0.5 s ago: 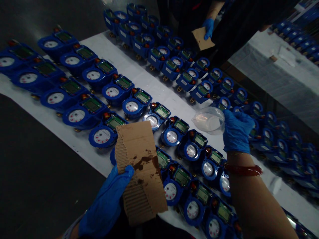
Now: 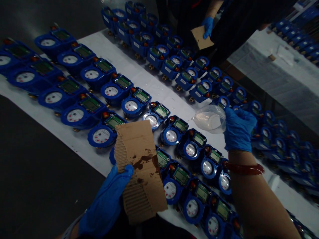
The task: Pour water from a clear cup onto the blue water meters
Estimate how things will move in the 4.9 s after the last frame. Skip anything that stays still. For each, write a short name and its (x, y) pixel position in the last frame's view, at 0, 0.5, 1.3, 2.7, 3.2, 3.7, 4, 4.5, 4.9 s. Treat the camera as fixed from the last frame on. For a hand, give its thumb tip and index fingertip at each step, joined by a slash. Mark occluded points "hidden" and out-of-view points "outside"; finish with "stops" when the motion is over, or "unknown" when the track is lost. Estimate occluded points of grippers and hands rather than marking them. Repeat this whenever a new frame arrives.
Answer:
stained brown cardboard piece: (140, 171) (140, 172) (139, 172) (132, 171) (129, 171) (127, 173) (126, 174) (127, 175) (128, 176)
left hand: (133, 163)/(134, 154) (134, 164)/(136, 157) (132, 163)/(134, 157) (124, 162)/(128, 156) (122, 162)/(128, 158) (120, 166)/(125, 162) (120, 169)/(125, 161) (118, 169)/(122, 157) (119, 170)/(122, 157)
right hand: (225, 108)/(229, 117) (227, 106)/(232, 118) (230, 108)/(236, 118) (226, 102)/(235, 112) unknown

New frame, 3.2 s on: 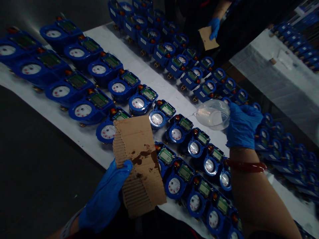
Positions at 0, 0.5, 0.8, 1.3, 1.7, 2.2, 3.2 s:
clear plastic measuring cup: (215, 116) (214, 117) (213, 118) (213, 119) (215, 121) (218, 124) (222, 128)
stained brown cardboard piece: (139, 166) (138, 168) (137, 169) (137, 170) (138, 171) (141, 172) (144, 174)
left hand: (134, 157)/(136, 154) (133, 161)/(134, 157) (134, 164)/(134, 157) (130, 163)/(130, 153) (131, 164)/(130, 153) (133, 166)/(131, 155) (138, 168)/(134, 155)

